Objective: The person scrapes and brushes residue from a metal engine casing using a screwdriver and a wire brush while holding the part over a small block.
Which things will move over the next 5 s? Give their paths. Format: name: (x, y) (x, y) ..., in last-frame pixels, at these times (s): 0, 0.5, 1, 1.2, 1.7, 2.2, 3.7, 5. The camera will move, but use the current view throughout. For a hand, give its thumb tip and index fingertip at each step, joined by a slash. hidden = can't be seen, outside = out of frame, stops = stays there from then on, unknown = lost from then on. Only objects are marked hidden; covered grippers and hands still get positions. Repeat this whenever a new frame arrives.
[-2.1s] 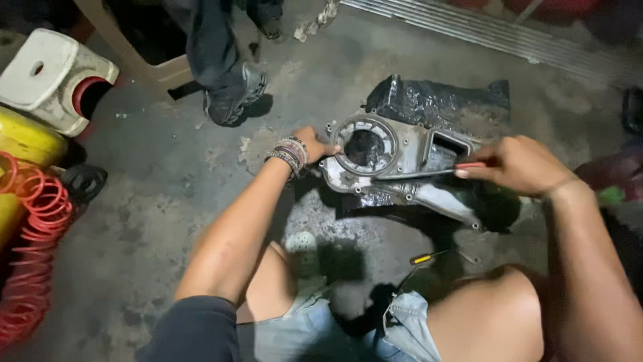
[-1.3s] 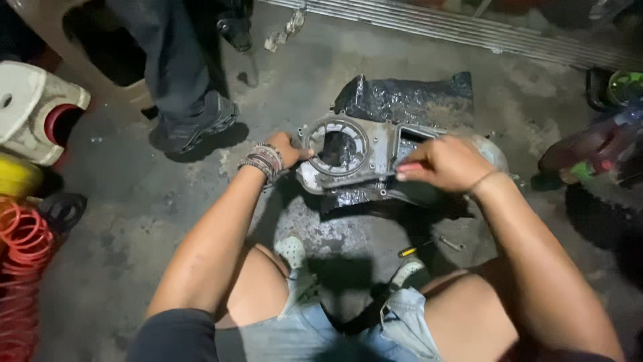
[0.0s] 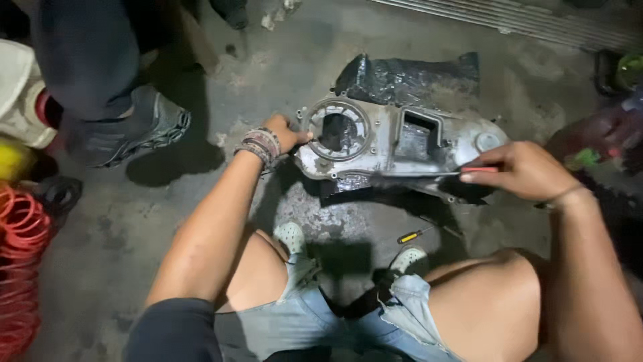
silver metal engine casing: (392, 149) (397, 146) (421, 129) (417, 127) (426, 129) (421, 129) outside (471, 60)
red-handled wire brush: (444, 173) (469, 161) (487, 136) (429, 174) (427, 177) (504, 176) (595, 234) (535, 194)
left hand: (314, 135)/(287, 138) (319, 137)/(298, 148) (351, 85)/(315, 95) (368, 83)/(334, 73) (370, 97)/(343, 97) (363, 91)/(338, 96) (565, 50)/outside (389, 33)/(362, 36)
right hand: (467, 180)/(466, 173) (494, 179)/(496, 174) (498, 181)/(480, 168) (424, 208)/(415, 209) (412, 210)/(398, 203) (482, 207)/(470, 196) (562, 252)/(536, 233) (503, 218)/(490, 210)

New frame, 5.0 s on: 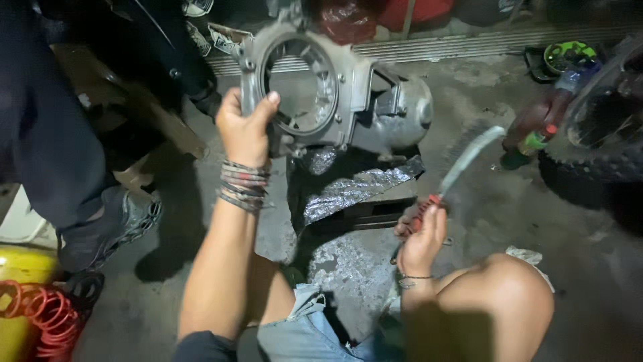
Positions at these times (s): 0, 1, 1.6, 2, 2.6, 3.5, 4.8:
silver metal engine casing: (344, 96) (332, 147) (335, 143) (334, 141) (332, 141) (330, 144) (334, 141)
red-handled wire brush: (451, 179) (351, 185) (357, 200) (360, 202) (344, 199) (367, 180) (353, 224)
left hand: (277, 95)/(261, 102) (274, 166)/(268, 187) (273, 172)/(282, 187) (273, 169)/(281, 184) (266, 160)/(273, 183) (278, 166)/(280, 174) (285, 158)/(283, 177)
right hand: (433, 206)/(423, 203) (355, 210)/(352, 208) (355, 231)/(358, 226) (358, 234)/(360, 228) (349, 223)/(347, 218) (377, 206)/(371, 208) (351, 252)/(355, 258)

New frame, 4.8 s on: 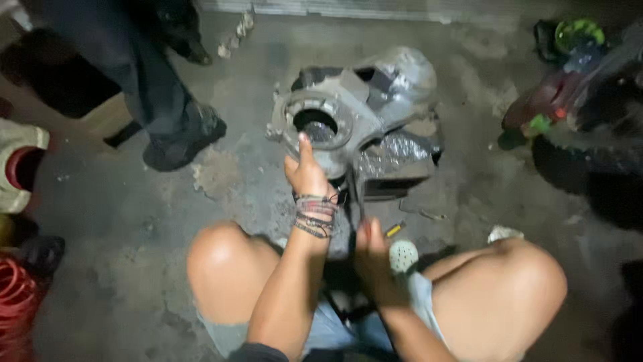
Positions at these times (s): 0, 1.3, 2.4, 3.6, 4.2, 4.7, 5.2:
silver metal engine casing: (358, 109) (359, 95) (358, 105) (355, 99) (348, 101) (350, 109) (345, 94)
red-handled wire brush: (360, 201) (360, 168) (363, 165) (389, 148) (342, 87) (340, 78) (328, 91)
left hand: (302, 126)/(290, 146) (293, 106)/(280, 131) (290, 125)/(281, 136) (292, 134)/(292, 139) (301, 141)/(301, 142) stops
right hand: (356, 230)/(359, 237) (370, 188)/(357, 199) (362, 186)/(352, 197) (407, 174)/(407, 156) (353, 104)/(358, 99) (357, 84)/(358, 80) (353, 98)/(355, 91)

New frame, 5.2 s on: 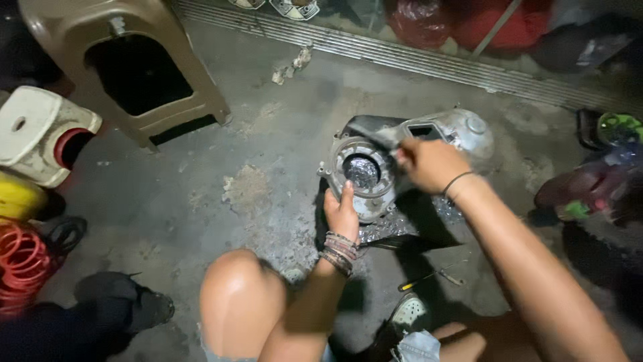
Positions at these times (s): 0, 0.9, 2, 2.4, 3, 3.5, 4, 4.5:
silver metal engine casing: (400, 149) (399, 158) (402, 163) (402, 160) (407, 162) (413, 160) (413, 160) (420, 163)
red-handled wire brush: (385, 143) (404, 159) (422, 155) (418, 146) (413, 185) (397, 225) (374, 222) (404, 236)
left hand: (347, 183)/(346, 186) (350, 183)/(350, 183) (351, 181)/(353, 182) (351, 182)/(350, 179) (322, 180)/(332, 182) (329, 149)/(314, 138) (340, 170)/(328, 151) (345, 171)/(337, 148)
right hand: (409, 155)/(410, 148) (426, 179)/(425, 169) (446, 169)/(450, 159) (450, 155)/(446, 142) (439, 205)/(428, 188) (425, 247)/(414, 229) (406, 248)/(387, 224) (433, 262)/(422, 246)

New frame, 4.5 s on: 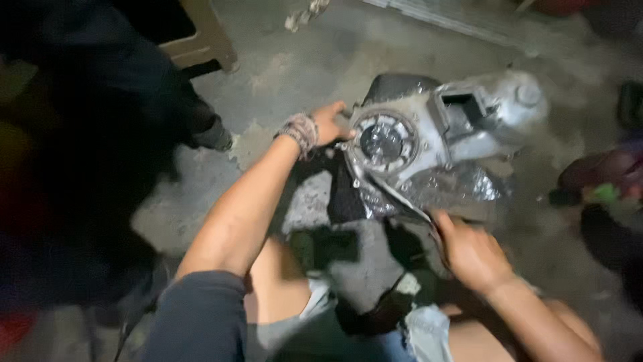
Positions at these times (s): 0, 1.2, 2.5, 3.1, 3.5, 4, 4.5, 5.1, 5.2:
silver metal engine casing: (438, 129) (432, 131) (428, 128) stops
red-handled wire brush: (414, 208) (383, 201) (430, 169) (451, 149) (439, 160) (463, 167) (459, 179) (474, 124) (449, 100)
left hand: (354, 135)/(346, 108) (353, 134)/(341, 108) (344, 134)/(339, 114) (347, 133)/(336, 110) (348, 133)/(335, 110) (345, 132)/(339, 112) (347, 133)/(344, 118) (351, 148)/(331, 127) (353, 145)/(332, 137)
right hand: (444, 236)/(433, 218) (407, 220)/(416, 211) (443, 175)/(469, 166) (459, 153)/(501, 146) (450, 164)/(491, 155) (471, 173)/(516, 174) (469, 182)/(500, 182) (496, 128)/(529, 142) (462, 102)/(498, 115)

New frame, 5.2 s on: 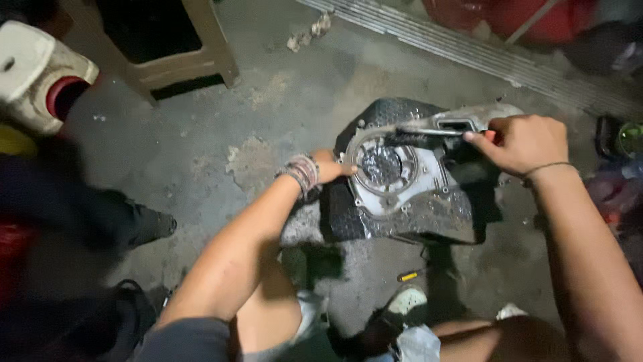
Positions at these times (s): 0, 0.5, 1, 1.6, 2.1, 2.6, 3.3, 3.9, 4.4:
silver metal engine casing: (430, 156) (430, 157) (434, 154) (433, 149) (441, 139) (436, 148) (434, 156) stops
red-handled wire brush: (454, 133) (410, 118) (452, 143) (442, 135) (418, 118) (420, 117) (462, 187) (473, 197) (482, 206)
left hand: (360, 169)/(338, 159) (360, 169)/(341, 166) (356, 164)/(338, 162) (347, 166)/(339, 175) (348, 164)/(334, 172) (355, 162)/(336, 162) (357, 174)/(335, 164) (354, 172)/(335, 173) (348, 167)/(332, 170)
right hand: (467, 136)/(499, 150) (423, 117)/(449, 122) (465, 152)/(484, 164) (452, 156)/(454, 161) (423, 148)/(413, 123) (424, 161)/(423, 130) (501, 241)/(471, 193) (495, 250)/(480, 203) (509, 249)/(491, 212)

